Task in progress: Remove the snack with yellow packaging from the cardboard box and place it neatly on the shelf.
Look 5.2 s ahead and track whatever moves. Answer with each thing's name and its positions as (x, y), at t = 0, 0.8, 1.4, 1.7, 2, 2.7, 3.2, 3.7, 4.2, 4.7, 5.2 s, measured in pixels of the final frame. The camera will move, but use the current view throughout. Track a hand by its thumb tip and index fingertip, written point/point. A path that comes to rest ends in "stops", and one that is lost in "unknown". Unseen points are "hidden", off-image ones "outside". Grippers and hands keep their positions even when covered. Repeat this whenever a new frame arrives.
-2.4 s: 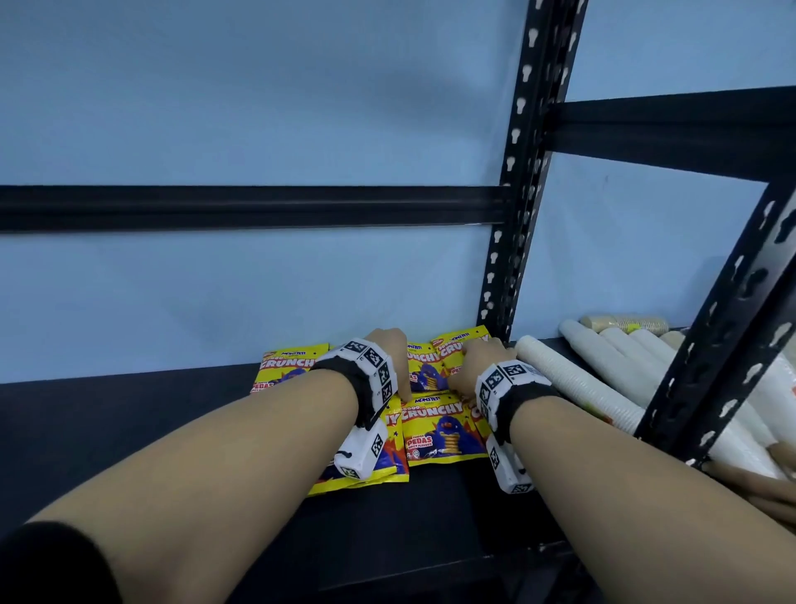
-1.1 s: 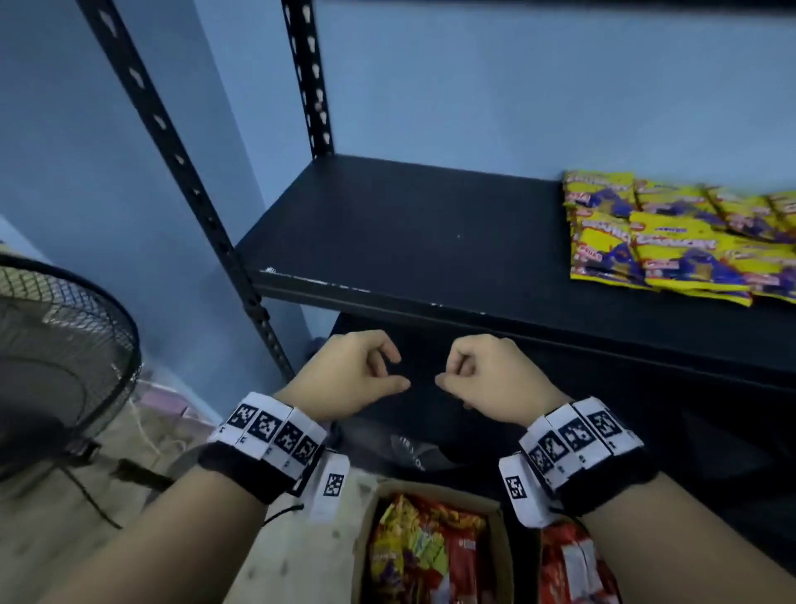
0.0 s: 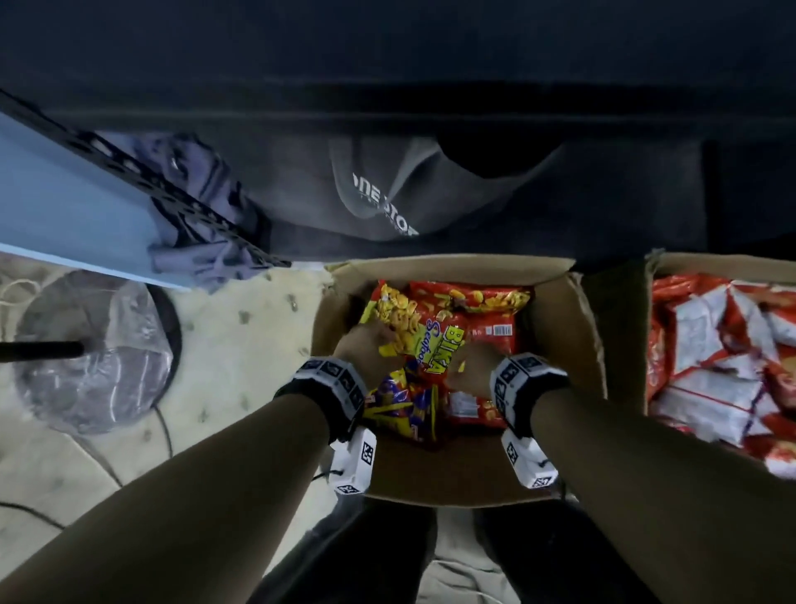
yellow Crunchy snack packet: hidden (392, 392) (384, 389) (365, 345) hidden hidden hidden hidden hidden hidden hidden
yellow Crunchy snack packet: hidden (418, 398) (453, 385) (515, 364) hidden hidden hidden hidden hidden hidden hidden
left hand: (402, 358)/(394, 337) (381, 370)/(381, 371) (361, 353)/(359, 357) (307, 323)/(319, 336) unknown
right hand: (447, 379)/(455, 384) (425, 390)/(435, 396) (460, 371)/(473, 377) (543, 330)/(560, 305) unknown

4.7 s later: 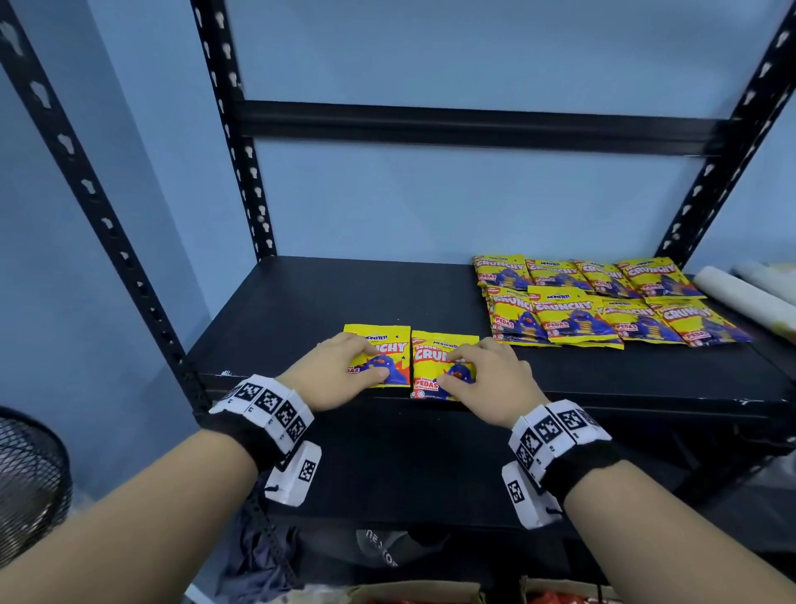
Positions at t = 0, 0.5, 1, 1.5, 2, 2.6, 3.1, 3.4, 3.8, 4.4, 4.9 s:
yellow Crunchy snack packet: (379, 355) (380, 349) (382, 347) (481, 292) (616, 295) (624, 317) (630, 318) (626, 317) (624, 318) (620, 306) (620, 306)
yellow Crunchy snack packet: (442, 364) (439, 352) (439, 347) (553, 304) (700, 302) (695, 315) (689, 313) (684, 311) (681, 308) (700, 315) (700, 315)
left hand: (386, 368)/(379, 350) (382, 351)/(354, 327) (379, 358)/(365, 344) (489, 297)/(478, 281) (634, 296)/(618, 288) (654, 340)/(625, 305) (662, 343)/(636, 321) (663, 342)/(620, 314) (648, 341)/(616, 298) (600, 343)/(594, 303) (568, 347)/(546, 301)
right hand: (439, 373)/(445, 358) (436, 344)/(467, 333) (449, 352)/(470, 348) (576, 297)/(589, 277) (743, 292)/(743, 281) (678, 338)/(720, 314) (688, 352)/(723, 309) (688, 342)/(722, 307) (682, 325)/(700, 305) (622, 338)/(610, 302) (598, 339)/(587, 305)

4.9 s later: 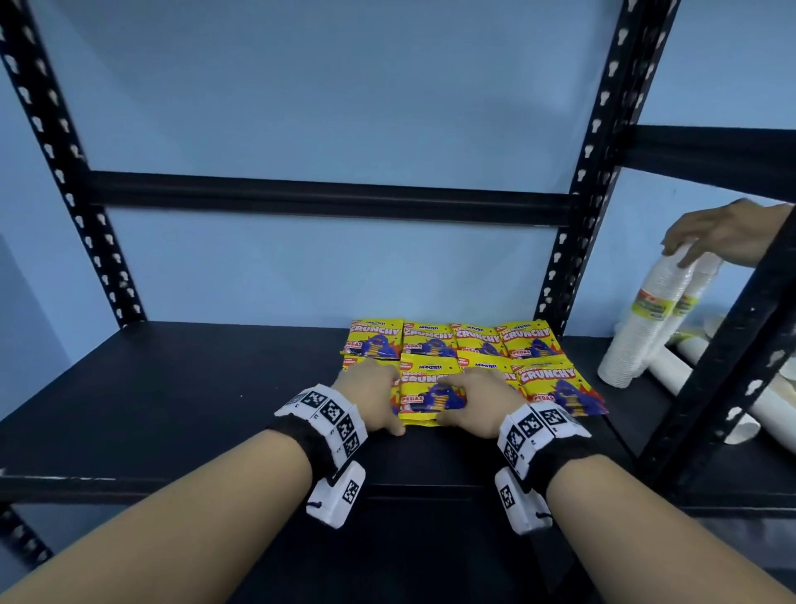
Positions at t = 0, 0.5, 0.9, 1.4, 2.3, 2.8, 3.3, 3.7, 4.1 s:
left hand: (408, 427)/(398, 373) (386, 410)/(376, 372) (269, 449)/(258, 424) outside outside unknown
right hand: (438, 417)/(439, 377) (420, 410)/(424, 382) (294, 434)/(307, 430) outside outside unknown

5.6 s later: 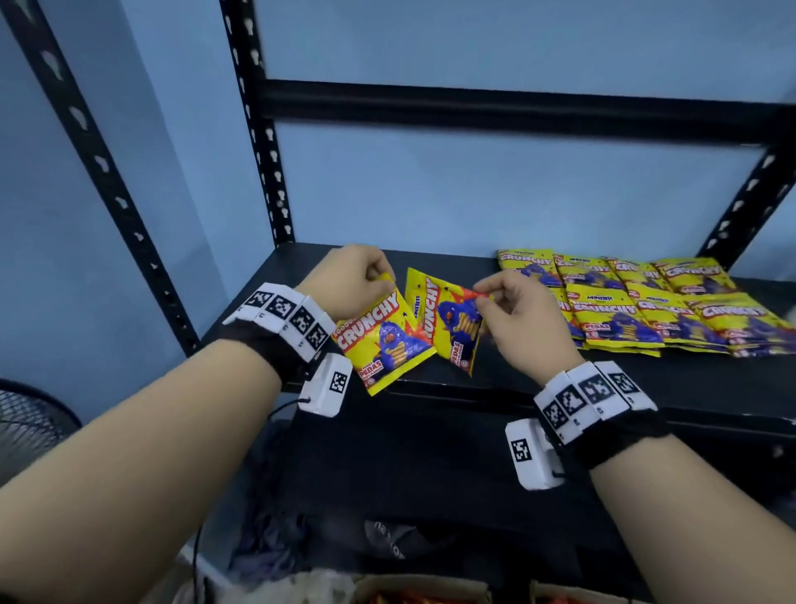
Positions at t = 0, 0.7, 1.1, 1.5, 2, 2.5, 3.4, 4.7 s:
yellow Crunchy snack packet: (383, 341) (396, 340) (387, 342) (383, 345) (433, 300) (536, 253) (540, 259) (531, 265)
yellow Crunchy snack packet: (446, 318) (450, 344) (450, 345) (450, 345) (491, 305) (610, 254) (590, 267) (585, 267)
left hand: (392, 282)/(393, 283) (414, 345)/(392, 317) (388, 365)/(385, 335) (393, 364)/(354, 357) (429, 308)/(406, 292) (530, 260)/(519, 250) (553, 270)/(527, 255) outside
right hand: (481, 298)/(475, 293) (469, 353)/(480, 350) (453, 355)/(475, 349) (447, 353)/(484, 361) (502, 304)/(517, 292) (623, 263)/(632, 262) (597, 279)/(624, 262) outside/(456, 595)

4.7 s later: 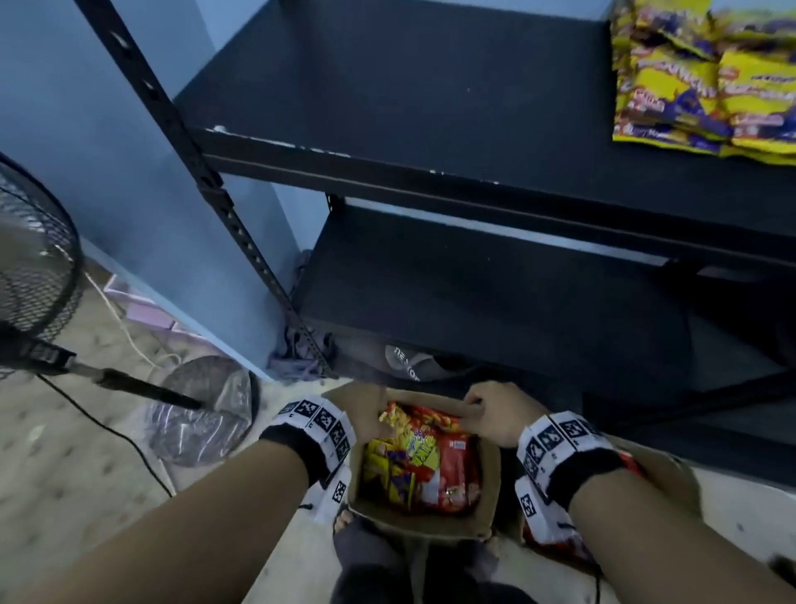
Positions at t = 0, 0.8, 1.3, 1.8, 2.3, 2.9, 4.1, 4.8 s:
yellow Crunchy snack packet: hidden hidden hidden (392, 475) (395, 455) (389, 339) (393, 128) (349, 88)
yellow Crunchy snack packet: hidden hidden hidden (406, 478) (418, 452) (464, 357) (548, 103) (519, 100)
left hand: (394, 429)/(377, 411) (396, 448)/(402, 442) (387, 451)/(393, 451) (386, 455)/(392, 455) (393, 430)/(393, 434) (411, 313)/(405, 314) (409, 93)/(397, 63) (437, 121)/(423, 133)
right hand: (451, 422)/(465, 413) (418, 478)/(418, 470) (416, 471)/(418, 470) (410, 473)/(413, 475) (433, 443)/(437, 444) (466, 306)/(465, 308) (602, 99)/(635, 89) (524, 146)/(521, 142)

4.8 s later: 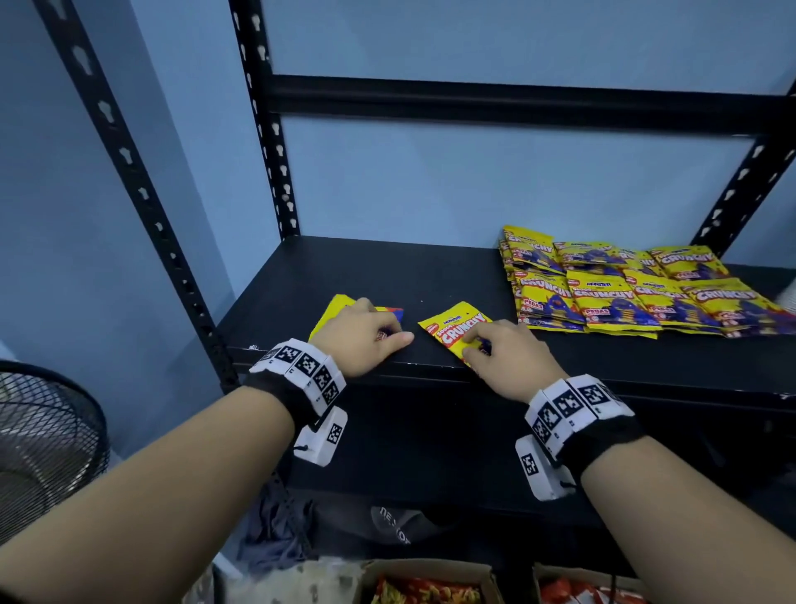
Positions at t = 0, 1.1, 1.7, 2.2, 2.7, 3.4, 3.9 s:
yellow Crunchy snack packet: (348, 318) (379, 331) (407, 310) (535, 282) (550, 295) stops
yellow Crunchy snack packet: (458, 330) (442, 331) (468, 316) (624, 286) (632, 292) (620, 288) (623, 299)
left hand: (409, 335)/(399, 339) (371, 336)/(345, 307) (390, 333)/(383, 321) (524, 299)/(507, 300) (559, 321)/(521, 267) (543, 322)/(510, 266) (417, 408)/(398, 390)
right hand: (466, 346)/(464, 341) (438, 332)/(482, 324) (470, 320)/(491, 318) (630, 287)/(653, 274) (609, 332)/(643, 287) (584, 295)/(620, 273) (440, 393)/(456, 386)

